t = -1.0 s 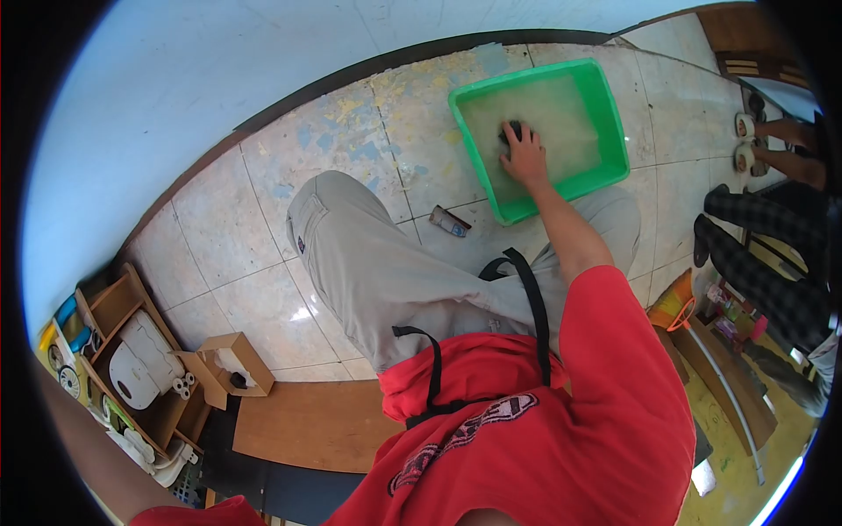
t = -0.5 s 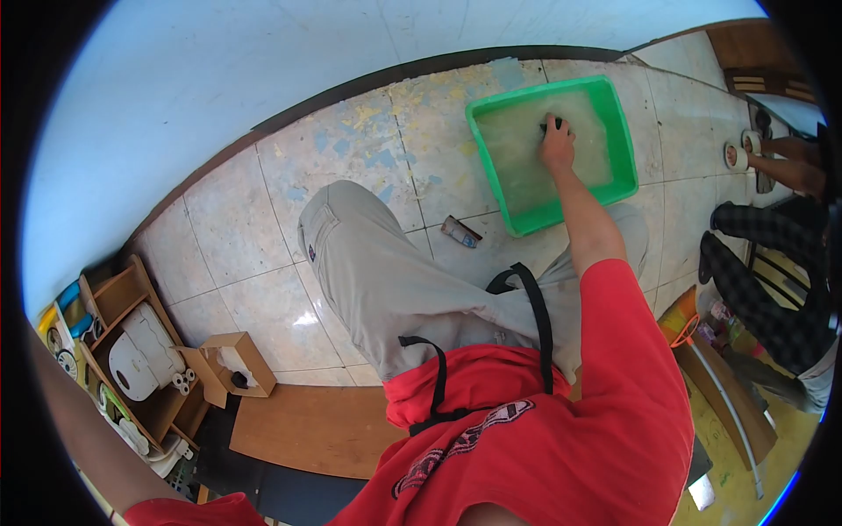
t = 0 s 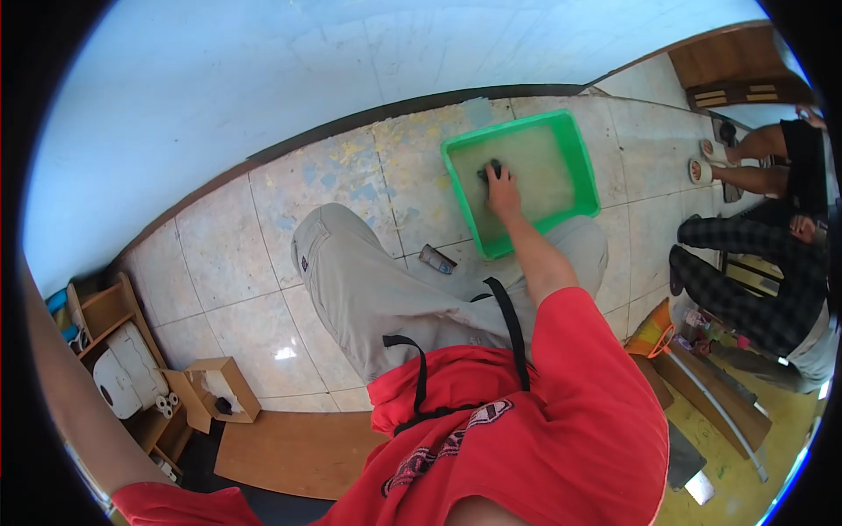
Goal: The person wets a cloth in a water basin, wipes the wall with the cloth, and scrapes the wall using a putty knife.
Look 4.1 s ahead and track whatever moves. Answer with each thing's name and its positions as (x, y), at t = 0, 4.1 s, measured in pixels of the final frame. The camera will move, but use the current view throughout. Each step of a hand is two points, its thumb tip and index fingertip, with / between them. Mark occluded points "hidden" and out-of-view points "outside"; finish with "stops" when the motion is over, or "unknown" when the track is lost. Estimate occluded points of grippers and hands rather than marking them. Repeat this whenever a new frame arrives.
dark gray cloth with orange trim: (491, 171) (538, 198)
right hand: (495, 192)/(490, 165) (535, 211)/(541, 202)

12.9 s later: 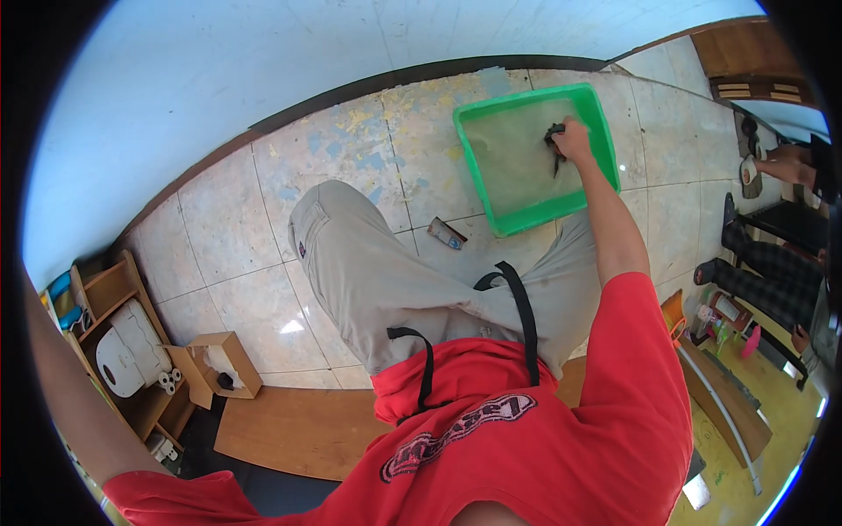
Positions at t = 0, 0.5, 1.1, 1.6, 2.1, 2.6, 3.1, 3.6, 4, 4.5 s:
dark gray cloth with orange trim: hidden hidden (542, 158) (525, 167) (539, 152) (539, 158) (539, 172) (617, 61) hidden hidden

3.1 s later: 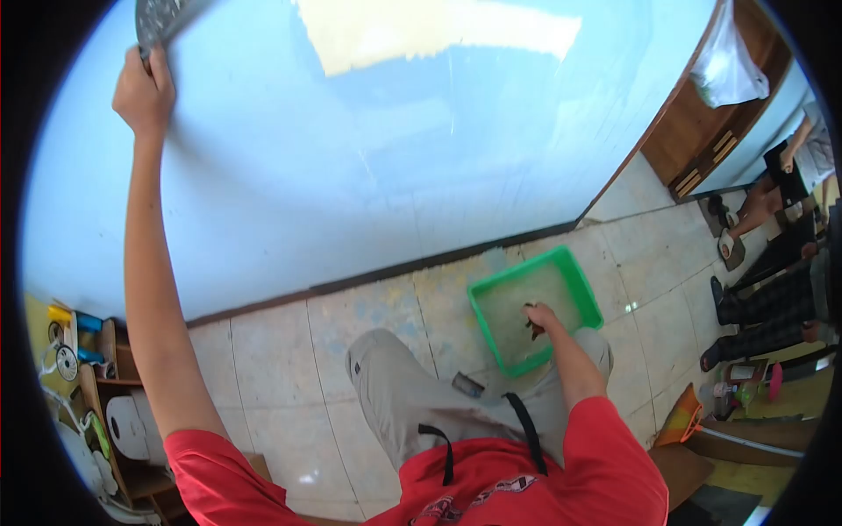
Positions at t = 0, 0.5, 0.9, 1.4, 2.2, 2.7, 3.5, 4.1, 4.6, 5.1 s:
dark gray cloth with orange trim: (534, 323) (566, 223) (636, 36) (592, 1) outside hidden hidden hidden (588, 133) hidden
metal putty knife: (155, 26) (157, 31) (159, 31) (159, 32) (156, 36) (147, 41) (158, 33) (106, 65) (96, 71) (89, 79)
left hand: (159, 46)/(150, 51) (156, 48)/(148, 52) (158, 48)/(149, 53) (158, 49)/(148, 53) (160, 50)/(149, 59) (155, 53)/(145, 57) (157, 49)/(145, 56) (124, 71)/(121, 81) (121, 74)/(119, 92) (117, 79)/(115, 104)
right hand: (522, 314)/(529, 316) (571, 212)/(570, 210) (644, 25)/(654, 38) outside outside outside unknown

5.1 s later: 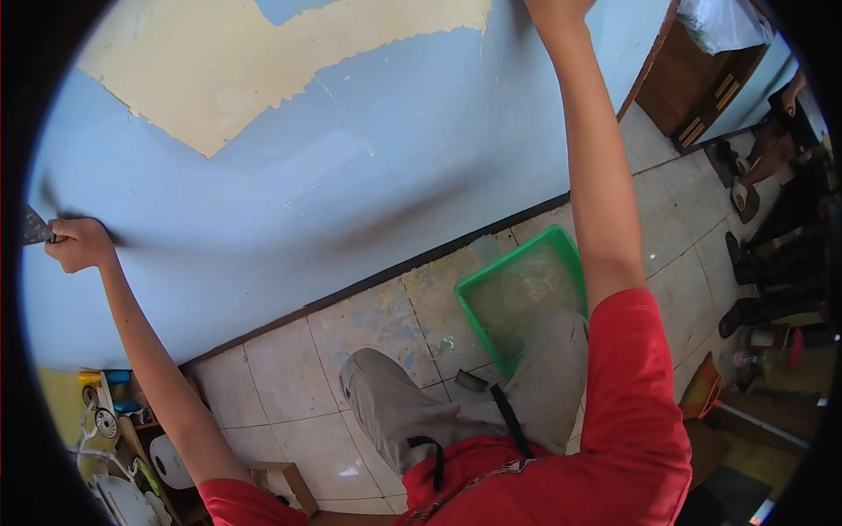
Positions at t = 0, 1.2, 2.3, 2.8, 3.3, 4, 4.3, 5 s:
dark gray cloth with orange trim: hidden (408, 194) hidden (216, 256) (83, 310) (171, 294) (291, 303) (354, 287)
right hand: outside (413, 190)/(421, 184) (139, 172)/(130, 177) (272, 245)/(247, 242) (80, 191)/(69, 194) (211, 288)/(197, 268) (291, 294)/(299, 291) (451, 306)/(436, 298)

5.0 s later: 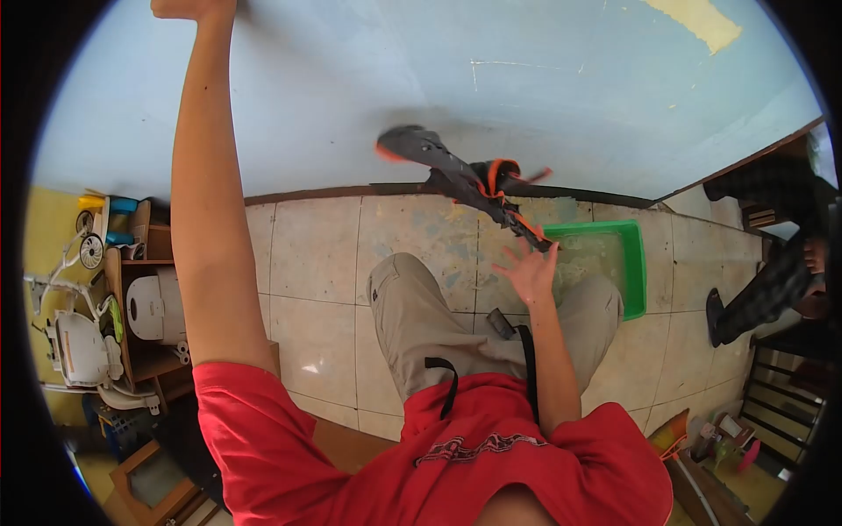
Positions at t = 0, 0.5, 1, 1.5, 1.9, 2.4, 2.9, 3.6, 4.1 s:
dark gray cloth with orange trim: (467, 179) (426, 117) (420, 122) (488, 257) (510, 280) (511, 294) (544, 319) stops
metal putty knife: hidden hidden hidden hidden (416, 168) (443, 207) (590, 220) hidden hidden
right hand: (552, 240)/(529, 228) (417, 130)/(416, 113) (423, 134)/(419, 128) (495, 253)/(500, 239) (496, 281)/(509, 271) (499, 302)/(518, 285) (592, 225)/(587, 228) unknown

